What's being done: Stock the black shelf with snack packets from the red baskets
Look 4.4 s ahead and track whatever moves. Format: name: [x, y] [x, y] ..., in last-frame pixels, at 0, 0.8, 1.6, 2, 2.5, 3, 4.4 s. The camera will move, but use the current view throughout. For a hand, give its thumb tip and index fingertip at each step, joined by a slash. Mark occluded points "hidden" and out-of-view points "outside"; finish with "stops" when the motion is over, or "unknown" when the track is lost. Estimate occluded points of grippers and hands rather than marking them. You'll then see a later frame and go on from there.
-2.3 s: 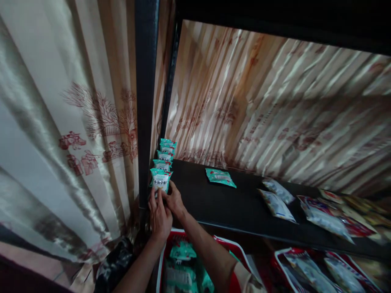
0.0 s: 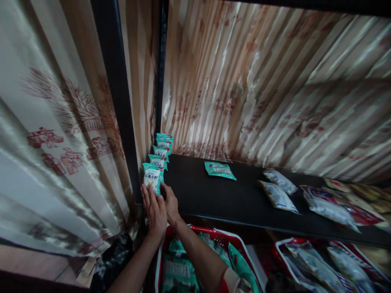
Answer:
teal snack packet: [219, 170] [219, 170] [219, 170] [219, 170] [219, 170] [216, 169] [218, 180]
left hand: [159, 196]/[150, 184] [161, 195]/[152, 183] [170, 209]/[166, 194] [173, 227]/[173, 211] [185, 235]/[186, 223] [189, 226]/[195, 217] [199, 203]/[204, 194]
right hand: [158, 194]/[160, 183] [164, 184]/[163, 177] [179, 191]/[175, 184] [192, 205]/[188, 199] [218, 194]/[212, 183] [222, 179]/[219, 169] [225, 181]/[218, 180]

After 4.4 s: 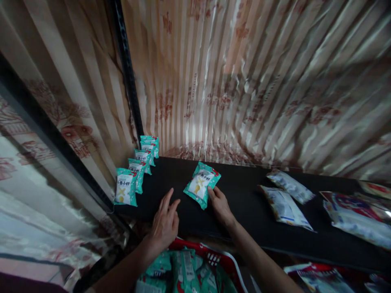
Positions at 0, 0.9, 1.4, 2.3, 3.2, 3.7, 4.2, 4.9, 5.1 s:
teal snack packet: [202, 184] [190, 182] [176, 156] [165, 155] stops
teal snack packet: hidden hidden hidden hidden hidden hidden [190, 291] [189, 278] [187, 267]
left hand: [172, 212]/[180, 201] [181, 201]/[185, 188] [173, 178]/[174, 168] [166, 173]/[166, 166] [170, 178]/[171, 171] [187, 218]/[192, 210] outside/[193, 277] [180, 288]/[194, 264] [180, 268]/[193, 248]
right hand: [207, 186]/[204, 185] [194, 192]/[194, 186] [178, 167]/[179, 163] [169, 162]/[171, 161] [198, 171]/[199, 161] [274, 212]/[278, 199] outside/[191, 277] [197, 266]/[188, 255] [200, 271]/[193, 250]

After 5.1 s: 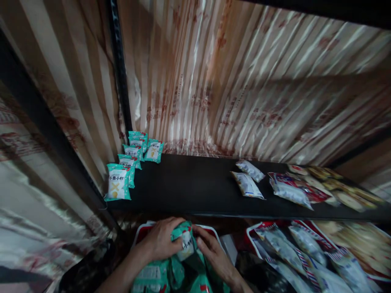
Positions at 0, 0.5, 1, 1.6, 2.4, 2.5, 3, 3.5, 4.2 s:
teal snack packet: [184, 240] [184, 214] [170, 199] [168, 190] [155, 156] [155, 155] [152, 152] stops
left hand: [179, 242]/[188, 225] [180, 199]/[178, 189] [169, 200]/[167, 194] [165, 190]/[163, 187] [157, 173]/[157, 164] [156, 173]/[158, 164] [150, 171]/[152, 162] [152, 171]/[152, 162] [154, 173]/[154, 164]
right hand: [196, 239]/[188, 227] [189, 214]/[188, 204] [176, 199]/[176, 194] [174, 195]/[174, 189] [159, 168]/[161, 165] [158, 165]/[160, 163] [154, 161]/[159, 160] [153, 159]/[157, 158] [155, 159]/[161, 153]

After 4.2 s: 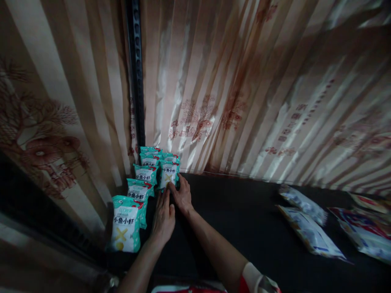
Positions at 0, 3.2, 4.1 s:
left hand: [170, 205]/[170, 190] outside outside
right hand: [172, 183]/[178, 175] outside outside

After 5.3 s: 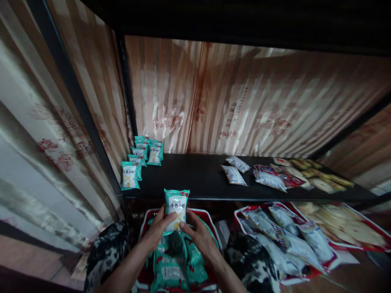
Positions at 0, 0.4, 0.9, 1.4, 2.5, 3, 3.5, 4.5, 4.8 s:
teal snack packet: [176, 209] [174, 189] [165, 171] [157, 163] [154, 158] stops
left hand: [174, 214]/[173, 205] [172, 193]/[170, 191] [162, 176]/[159, 173] [156, 172]/[154, 165] [153, 171]/[152, 165] [154, 171]/[153, 165] [156, 181]/[158, 176] [165, 260]/[166, 249] outside/[167, 258]
right hand: [181, 222]/[180, 209] [176, 199]/[174, 192] [165, 178]/[166, 173] [158, 169]/[159, 163] [156, 165]/[159, 159] [156, 166]/[160, 161] [161, 180]/[163, 173] [167, 246]/[161, 244] [176, 253]/[172, 255]

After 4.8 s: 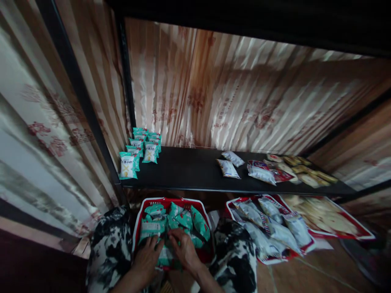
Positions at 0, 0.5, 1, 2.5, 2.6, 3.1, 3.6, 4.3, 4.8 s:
teal snack packet: [166, 253] [165, 247] [167, 234] [162, 181] [161, 176] [154, 162] [150, 158] stops
left hand: [154, 275]/[162, 242] [157, 254]/[164, 237] [164, 221]/[164, 216] [158, 186]/[155, 179] [156, 181]/[155, 175] [151, 174]/[150, 165] [150, 174]/[150, 165] [150, 174]/[150, 165] [150, 176]/[151, 169]
right hand: [171, 236]/[167, 238] [168, 243]/[164, 237] [168, 241]/[168, 219] [162, 189]/[164, 182] [161, 184]/[163, 178] [155, 169]/[157, 163] [152, 164]/[155, 158] [151, 164]/[153, 159] [156, 170]/[160, 164]

